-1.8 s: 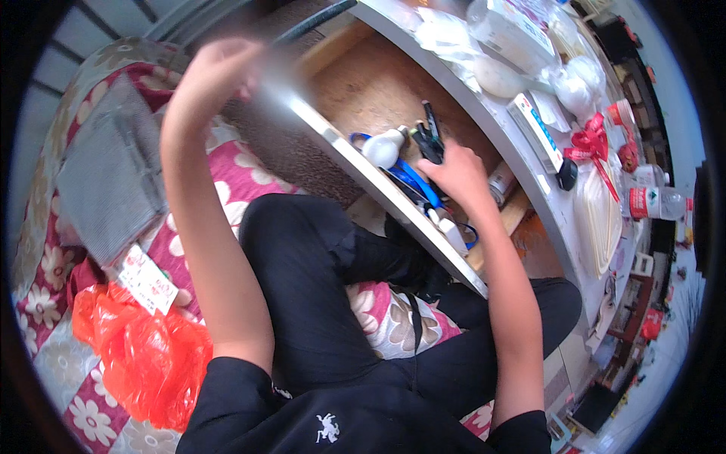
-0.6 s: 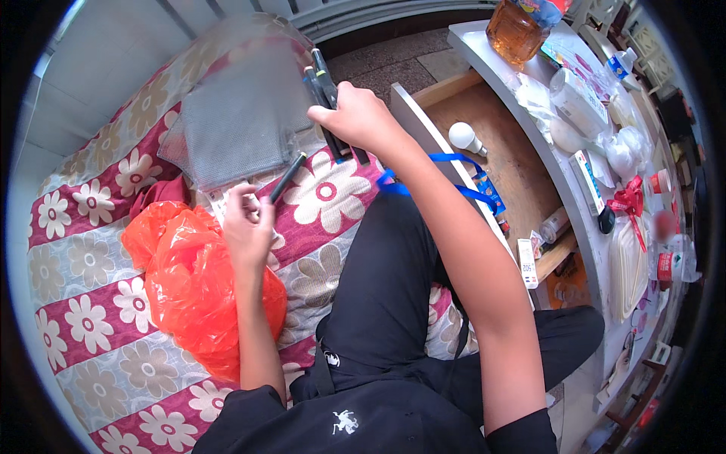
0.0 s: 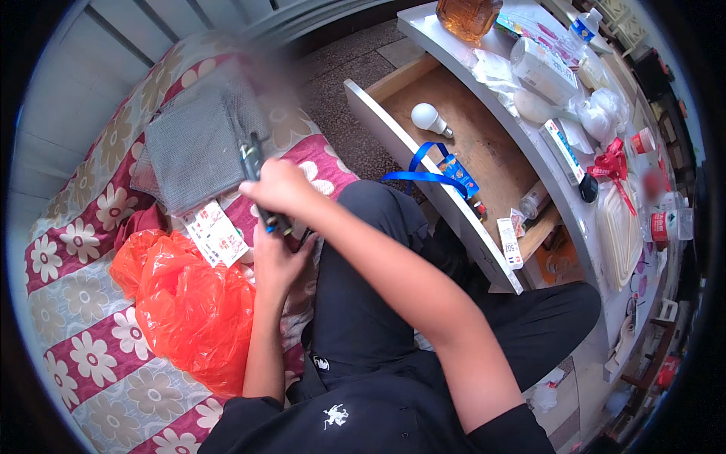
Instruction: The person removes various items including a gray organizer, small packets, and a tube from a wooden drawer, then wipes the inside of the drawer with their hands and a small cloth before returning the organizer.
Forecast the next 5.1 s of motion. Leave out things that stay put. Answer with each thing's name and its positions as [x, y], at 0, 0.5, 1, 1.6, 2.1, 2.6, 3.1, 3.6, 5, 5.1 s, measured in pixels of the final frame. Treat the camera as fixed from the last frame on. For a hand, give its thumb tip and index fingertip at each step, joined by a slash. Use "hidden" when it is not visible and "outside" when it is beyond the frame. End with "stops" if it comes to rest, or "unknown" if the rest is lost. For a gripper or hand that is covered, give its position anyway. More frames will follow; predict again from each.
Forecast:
black marker with a pale yellow end: [304, 238] [285, 243] [539, 96] [535, 90] stops
bunch of black pens: [262, 187] [258, 180] [584, 123] [584, 143] stops
white 502 glue box: [509, 243] [509, 243] [509, 243] [509, 243] [500, 234] [591, 178] [590, 188] hidden hidden hidden
blue card holder with lanyard: [458, 177] [458, 177] [458, 177] [458, 177] [452, 197] [442, 186] [454, 173] [455, 173] [598, 125] [594, 122]
black marker with a yellow end: [475, 211] [475, 211] [475, 211] [475, 211] [475, 211] [468, 200] [484, 185] [483, 186] hidden hidden
left hand: [306, 236]/[288, 221] [287, 245]/[278, 234] [527, 106]/[522, 93] [480, 147]/[475, 137] [449, 211]/[462, 183] [440, 189]/[448, 182] [456, 177]/[464, 171] [461, 177]/[467, 170] [484, 169]/[489, 165] [478, 178]/[481, 172]
right hand: [242, 185]/[269, 179] [237, 175]/[257, 172] [570, 112]/[578, 123] [524, 182]/[533, 176] [500, 246]/[513, 225] [594, 180]/[593, 165] [604, 182]/[584, 172] [679, 253]/[674, 236] [623, 108]/[644, 106] [622, 117]/[639, 114]

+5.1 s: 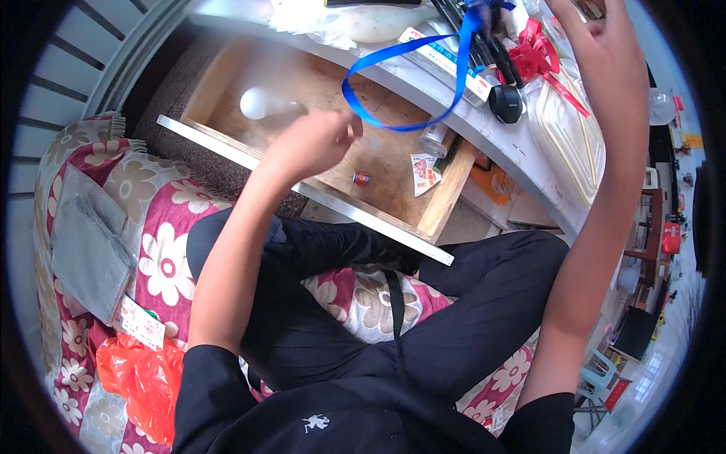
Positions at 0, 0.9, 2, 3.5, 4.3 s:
blue card holder with lanyard: [488, 9] hidden [458, 22] stops
small red cylinder: [361, 178] [456, 163] hidden hidden hidden
white jar with a silver lid: [437, 138] [437, 138] [437, 138] [423, 143] [450, 162]
left hand: [348, 139]/[353, 129] [406, 164]/[395, 158] [293, 111]/[281, 95] [427, 120]/[410, 129] [405, 15]/[394, 13]
right hand: outside [481, 170]/[487, 162] [426, 178]/[409, 155] [409, 160]/[413, 137] [492, 188]/[474, 136]

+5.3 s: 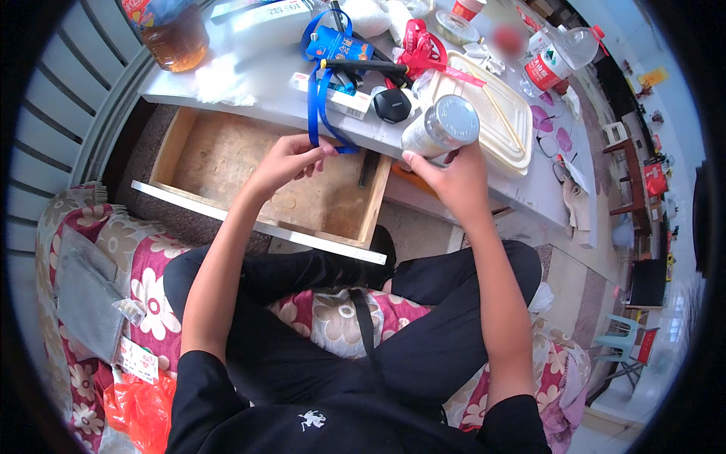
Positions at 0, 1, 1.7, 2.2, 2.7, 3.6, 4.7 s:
white jar with a silver lid: [440, 127] [416, 116] stops
small dark green tube: [368, 169] [360, 156] [338, 181] [401, 46] [399, 52] [394, 62] [394, 62]
small flat scraper: hidden hidden hidden hidden [326, 224] [289, 125] hidden
left hand: [332, 145]/[330, 153] outside [65, 158]/[78, 128] unknown
right hand: [411, 157]/[443, 121] [353, 189]/[354, 186] [345, 186]/[341, 178] [400, 51]/[400, 34] [362, 173]/[363, 166] [327, 187]/[320, 180] [393, 135]/[381, 103]

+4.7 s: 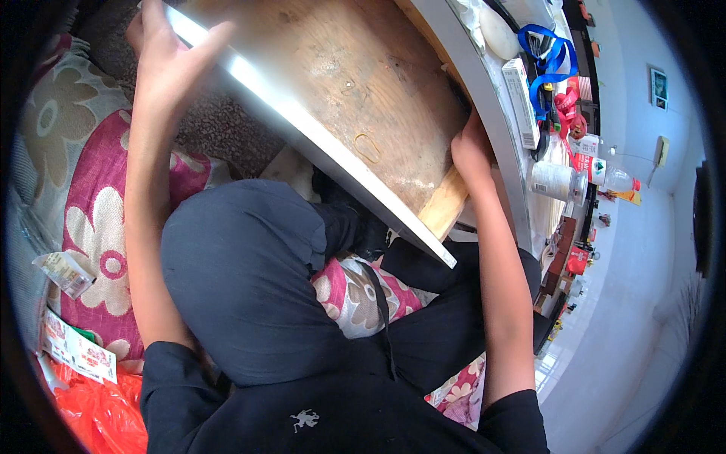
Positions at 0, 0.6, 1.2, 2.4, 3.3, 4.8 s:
wooden drawer with a white front: [352, 108] [351, 98] [350, 99] hidden [341, 90] [334, 85]
right hand: [466, 133]/[477, 101] [458, 166]/[456, 147] [516, 279]/[514, 262] [397, 105]/[425, 93] [431, 107]/[438, 116] [400, 78]/[405, 72]

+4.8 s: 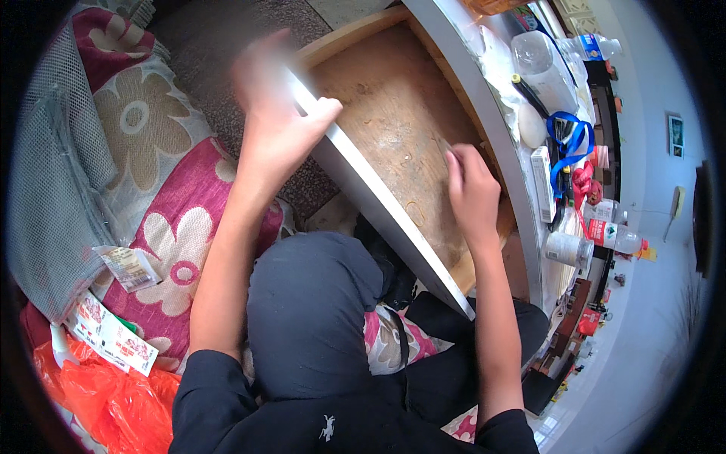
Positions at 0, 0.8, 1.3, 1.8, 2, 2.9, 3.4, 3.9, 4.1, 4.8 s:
small flat scraper: [447, 149] hidden hidden hidden hidden [357, 79] hidden hidden hidden [405, 165]
wooden drawer with a white front: [391, 153] [374, 134] [384, 134] [383, 133] [383, 132] [396, 140] [397, 141] [396, 139] [397, 137] [399, 144]
left hand: [322, 102]/[284, 32] [328, 111]/[291, 33] [330, 108]/[289, 37] [325, 108]/[287, 38] [325, 109]/[289, 36] [318, 107]/[281, 43] [318, 108]/[279, 37] [312, 105]/[267, 32] stops
right hand: [448, 155]/[452, 150] [431, 34]/[434, 18] [423, 28]/[423, 13] [426, 35]/[427, 17] [418, 41]/[415, 22] [386, 85]/[378, 72] [369, 96]/[355, 79] [360, 108]/[343, 93] [376, 149]/[355, 140] [430, 182]/[413, 166]

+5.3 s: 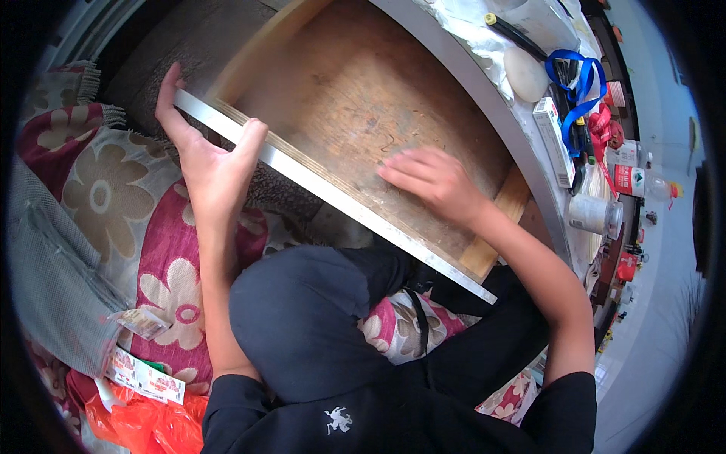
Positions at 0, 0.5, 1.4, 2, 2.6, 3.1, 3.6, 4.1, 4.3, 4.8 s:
wooden drawer with a white front: [363, 136] [374, 136] [367, 139] [373, 143] [373, 142] [374, 147] [371, 145] [374, 149] [379, 146] [379, 145]
left hand: [254, 119]/[179, 67] [248, 115]/[176, 66] [247, 114]/[174, 67] [250, 108]/[177, 62] [252, 106]/[179, 62] [247, 97]/[174, 59] [246, 101]/[175, 60] [246, 108]/[176, 64] stops
right hand: [408, 184]/[385, 171] [395, 123]/[374, 107] [432, 87]/[418, 65] [502, 168]/[495, 137] [505, 143]/[513, 122] [508, 165]/[501, 141] [489, 193]/[481, 167] [469, 214]/[455, 189] [476, 203]/[466, 176] [454, 239]/[437, 220]

